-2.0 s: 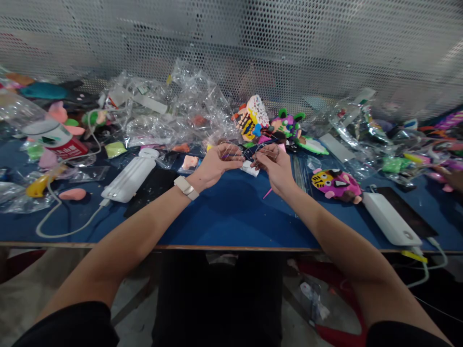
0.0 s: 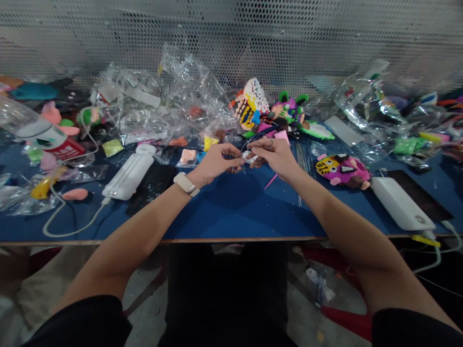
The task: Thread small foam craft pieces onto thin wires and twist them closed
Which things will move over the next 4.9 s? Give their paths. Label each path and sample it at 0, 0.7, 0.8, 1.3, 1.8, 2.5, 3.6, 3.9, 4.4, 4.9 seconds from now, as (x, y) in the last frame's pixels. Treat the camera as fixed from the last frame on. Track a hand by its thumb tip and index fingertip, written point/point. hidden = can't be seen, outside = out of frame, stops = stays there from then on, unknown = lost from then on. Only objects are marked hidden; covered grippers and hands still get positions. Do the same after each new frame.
looped wire frame: (245, 154) (243, 150) (243, 148) (236, 147) (243, 148) (248, 145) (241, 162) (239, 163) (238, 167) (235, 187)
left hand: (248, 161)/(242, 158) (243, 153)/(237, 152) (241, 149)/(234, 148) (232, 136)/(226, 138) (240, 138)/(232, 140) (241, 138)/(234, 142) (248, 157)/(239, 159) (246, 158)/(243, 157) (244, 163)/(239, 155) (247, 185)/(237, 180)
right hand: (248, 148)/(248, 147) (251, 144)/(250, 143) (252, 142)/(252, 143) (249, 146)/(252, 147) (249, 147)/(259, 153) (252, 146)/(266, 155) (247, 155)/(264, 155) (246, 155)/(260, 153) (244, 159)/(257, 155) (236, 179)/(249, 170)

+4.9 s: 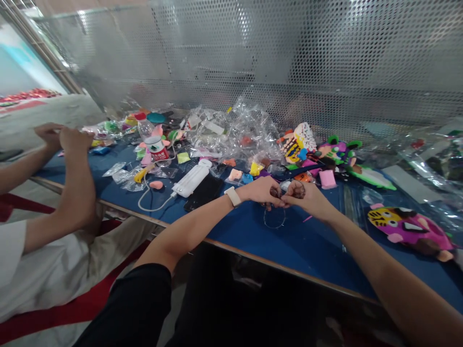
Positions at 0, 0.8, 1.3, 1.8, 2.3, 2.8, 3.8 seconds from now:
looped wire frame: (276, 207) (278, 201) (282, 191) (284, 194) stops
left hand: (288, 208)/(279, 202) (287, 194)/(282, 193) (288, 181)/(283, 182) (288, 182)/(286, 184) (292, 185)/(283, 183) (287, 191)/(286, 182) (286, 191)/(283, 186)
right hand: (280, 200)/(292, 195) (282, 188)/(287, 180) (282, 186)/(285, 187) (284, 183)/(288, 186) (284, 184)/(289, 187) (284, 184)/(288, 186) (286, 182)/(286, 184)

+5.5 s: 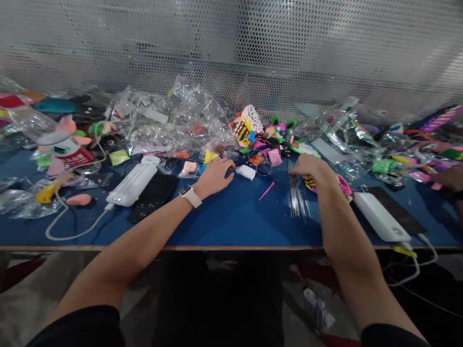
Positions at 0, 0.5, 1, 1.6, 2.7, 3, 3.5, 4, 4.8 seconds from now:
thin straight wire: hidden (292, 183) (292, 164) (266, 157) (222, 166) (225, 168) (225, 167) (225, 173) (228, 175)
left hand: (232, 174)/(234, 171) (233, 174)/(235, 171) (242, 171)/(242, 174) (225, 156)/(226, 159) (219, 166)/(216, 171) (222, 167)/(218, 172) (221, 167)/(218, 168) (224, 170)/(220, 170) (230, 178)/(226, 179)
right hand: (288, 172)/(293, 169) (292, 168)/(294, 168) (288, 139)/(291, 145) (268, 149)/(275, 151) (229, 168)/(230, 169) (230, 171)/(231, 173) (228, 174)/(228, 176) (225, 178)/(228, 179) (227, 176)/(232, 172)

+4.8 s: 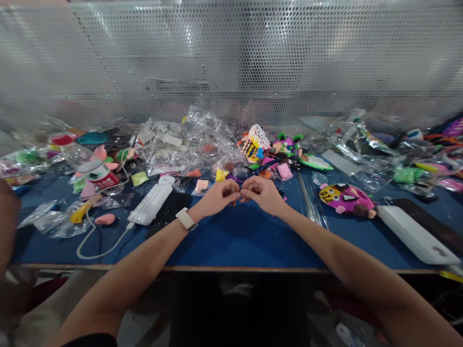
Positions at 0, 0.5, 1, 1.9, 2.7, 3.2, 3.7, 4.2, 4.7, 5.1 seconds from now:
thin straight wire: (240, 192) (242, 192) (240, 188) (242, 184) (248, 182) (242, 181) (241, 184) (242, 190) stops
left hand: (243, 194)/(238, 195) (242, 200)/(238, 198) (239, 190)/(239, 189) (237, 181)/(234, 182) (242, 183)/(248, 190) (233, 176)/(237, 179) (245, 187)/(242, 193) (249, 194)/(242, 199) (246, 192)/(242, 187) (246, 192)/(241, 189)
right hand: (239, 193)/(244, 188) (240, 189)/(245, 187) (245, 186)/(248, 183) (245, 185)/(238, 187) (255, 174)/(251, 179) (250, 179)/(245, 176) (242, 188)/(241, 185) (243, 187)/(242, 192) stops

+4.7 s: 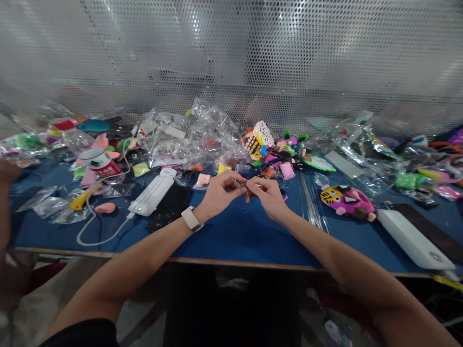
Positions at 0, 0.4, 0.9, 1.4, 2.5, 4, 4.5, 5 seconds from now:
left hand: (249, 188)/(245, 182) (248, 188)/(243, 185) (247, 187)/(247, 185) (247, 190)/(251, 189) (246, 195)/(256, 195) (244, 188)/(248, 185) (247, 190)/(245, 187) (249, 186)/(242, 194)
right hand: (247, 181)/(244, 190) (245, 182)/(245, 188) (247, 182)/(244, 190) (247, 186)/(248, 190) (250, 187)/(252, 193) (247, 188)/(244, 188) (246, 191)/(244, 192) (250, 189)/(246, 191)

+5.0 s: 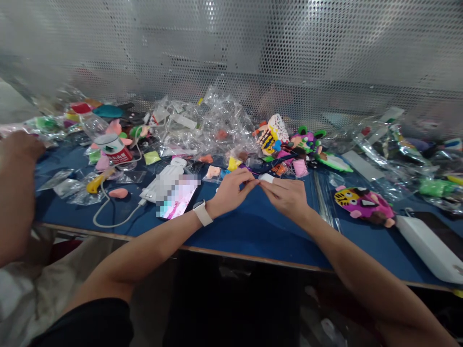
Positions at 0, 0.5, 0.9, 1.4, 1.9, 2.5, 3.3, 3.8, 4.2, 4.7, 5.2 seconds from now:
left hand: (262, 180)/(253, 189) (264, 180)/(256, 194) (256, 175)/(251, 181) (259, 184)/(256, 182) (258, 180)/(252, 188) (256, 182)/(258, 183) (256, 181)/(252, 185) (252, 179)/(250, 185) (255, 180)/(253, 186) (253, 183)/(250, 191) (259, 180)/(257, 182)

